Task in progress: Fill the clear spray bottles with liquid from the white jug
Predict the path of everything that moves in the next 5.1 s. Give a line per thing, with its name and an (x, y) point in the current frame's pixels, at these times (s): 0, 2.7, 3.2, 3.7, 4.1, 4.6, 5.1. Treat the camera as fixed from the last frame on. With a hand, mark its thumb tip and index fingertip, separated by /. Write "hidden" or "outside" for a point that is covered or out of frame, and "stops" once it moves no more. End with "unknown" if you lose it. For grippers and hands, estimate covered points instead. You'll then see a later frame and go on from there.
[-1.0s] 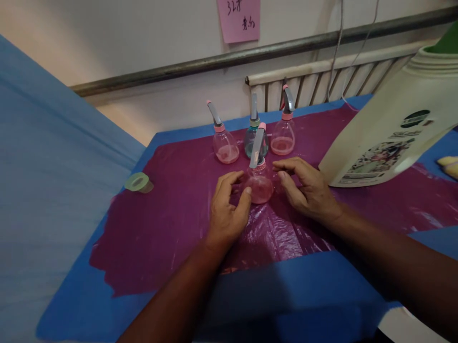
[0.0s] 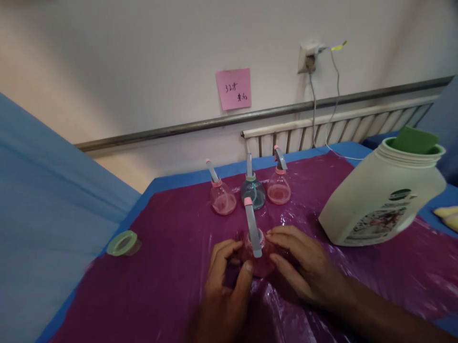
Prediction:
clear pink spray bottle: (259, 257) (255, 262) (255, 262) (256, 261) (257, 261) (260, 262) (262, 266)
right hand: (276, 255)/(266, 242) (269, 256)/(268, 257) (271, 255)/(271, 259) (270, 257)/(263, 256) (270, 259)/(261, 255) (273, 260)/(264, 256) (276, 261)/(265, 258)

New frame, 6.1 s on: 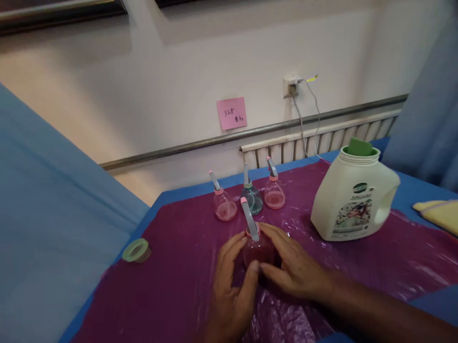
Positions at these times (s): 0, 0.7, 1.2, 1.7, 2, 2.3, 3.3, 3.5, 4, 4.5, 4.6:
grey and pink trigger spray head: (250, 219) (244, 222) (243, 224) (246, 224) (245, 223) (247, 223) (224, 227) (195, 236) (108, 303) (119, 322) (138, 326)
left hand: (250, 262)/(246, 241) (257, 242)/(251, 223) (257, 232)/(246, 227) (255, 236)/(247, 227) (255, 235)/(251, 227) (255, 236)/(256, 228) (243, 241)/(231, 232) (224, 249)/(205, 236) (153, 278)/(122, 276) (154, 304)/(124, 302) (154, 314)/(106, 316)

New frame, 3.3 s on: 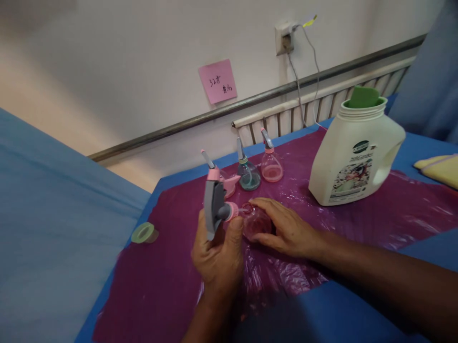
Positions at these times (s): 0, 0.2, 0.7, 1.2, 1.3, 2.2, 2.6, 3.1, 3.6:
grey and pink trigger spray head: (216, 204) (184, 214) (114, 281) (132, 294) (152, 294) (159, 290) stops
white jug with green spout: (355, 154) (355, 154) (355, 154) (355, 154) (355, 154) (355, 154) (355, 154) (355, 154) (343, 162)
left hand: (236, 214)/(224, 207) (215, 223)/(195, 213) (155, 255)/(125, 257) (163, 276)/(135, 277) (165, 283)/(122, 289) unknown
right hand: (254, 237)/(247, 205) (254, 238)/(247, 205) (257, 240)/(251, 208) (258, 240)/(253, 209) (259, 240)/(253, 209) (259, 223)/(252, 198) (261, 221)/(254, 188) (402, 142)/(427, 111) (362, 155)/(360, 157)

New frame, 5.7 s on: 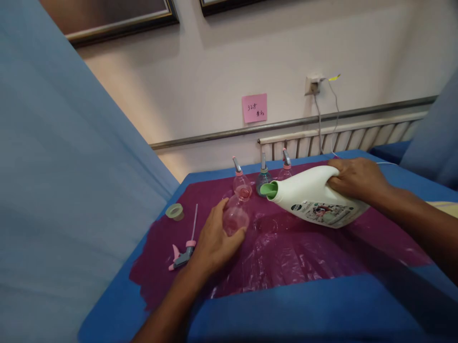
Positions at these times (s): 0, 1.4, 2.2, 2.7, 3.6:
clear pink spray bottle: (235, 217) (234, 222) (238, 212) (241, 203) (246, 197)
left hand: (240, 228)/(228, 199) (222, 238)/(232, 207) (222, 226)/(239, 198) (220, 217)/(240, 196) (226, 203)/(244, 189)

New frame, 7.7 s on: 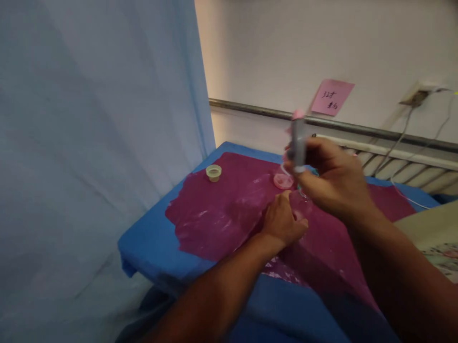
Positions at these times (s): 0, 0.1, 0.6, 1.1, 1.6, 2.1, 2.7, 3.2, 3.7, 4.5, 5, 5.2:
clear pink spray bottle: (299, 207) (302, 204) (310, 213) (317, 219) (324, 231) (325, 232) (317, 221) (319, 229) (319, 224) stops
grey and pink trigger spray head: (298, 141) (365, 120) (379, 161) (341, 182) (353, 182) (351, 182) (346, 183) (345, 190) (338, 185) stops
left hand: (305, 218)/(295, 196) (302, 219)/(292, 193) (311, 225)/(301, 196) (321, 237)/(313, 200) (327, 237)/(330, 213) (325, 233)/(331, 218) (323, 235)/(313, 204) (320, 244)/(326, 198) (319, 239)/(316, 194) unknown
right hand: (287, 166)/(286, 151) (334, 150)/(345, 136) (362, 174)/(364, 166) (343, 198)/(333, 188) (361, 199)/(342, 197) (355, 200)/(337, 191) (341, 200)/(335, 193) (328, 208)/(332, 203) (339, 197)/(334, 192) (340, 197)/(339, 189) (331, 201)/(335, 181) (336, 200)/(335, 178)

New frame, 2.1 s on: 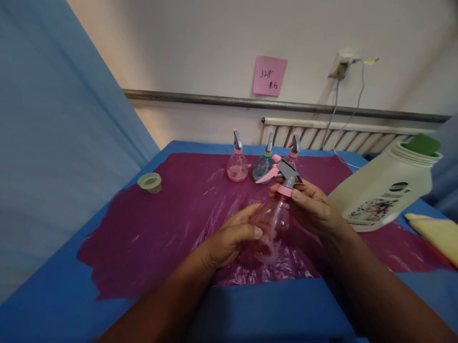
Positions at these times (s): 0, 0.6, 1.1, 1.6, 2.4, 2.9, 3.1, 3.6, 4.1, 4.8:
clear pink spray bottle: (269, 232) (265, 219) (267, 228) (266, 222) (266, 222) (266, 222) (266, 222) (267, 222) (265, 223) (207, 177)
grey and pink trigger spray head: (285, 172) (281, 174) (279, 183) (272, 179) (269, 179) (271, 180) (271, 180) (272, 180) (273, 182) (192, 151)
left hand: (264, 237)/(276, 213) (271, 233)/(262, 200) (271, 241)/(269, 192) (270, 236)/(261, 189) unknown
right hand: (289, 192)/(277, 183) (279, 193)/(277, 185) (266, 207)/(275, 197) (274, 192)/(275, 184) (276, 191)/(279, 180) (268, 198)/(275, 172) (273, 196)/(275, 170) (273, 198)/(275, 169) (265, 203)/(275, 172) (255, 214)/(259, 186)

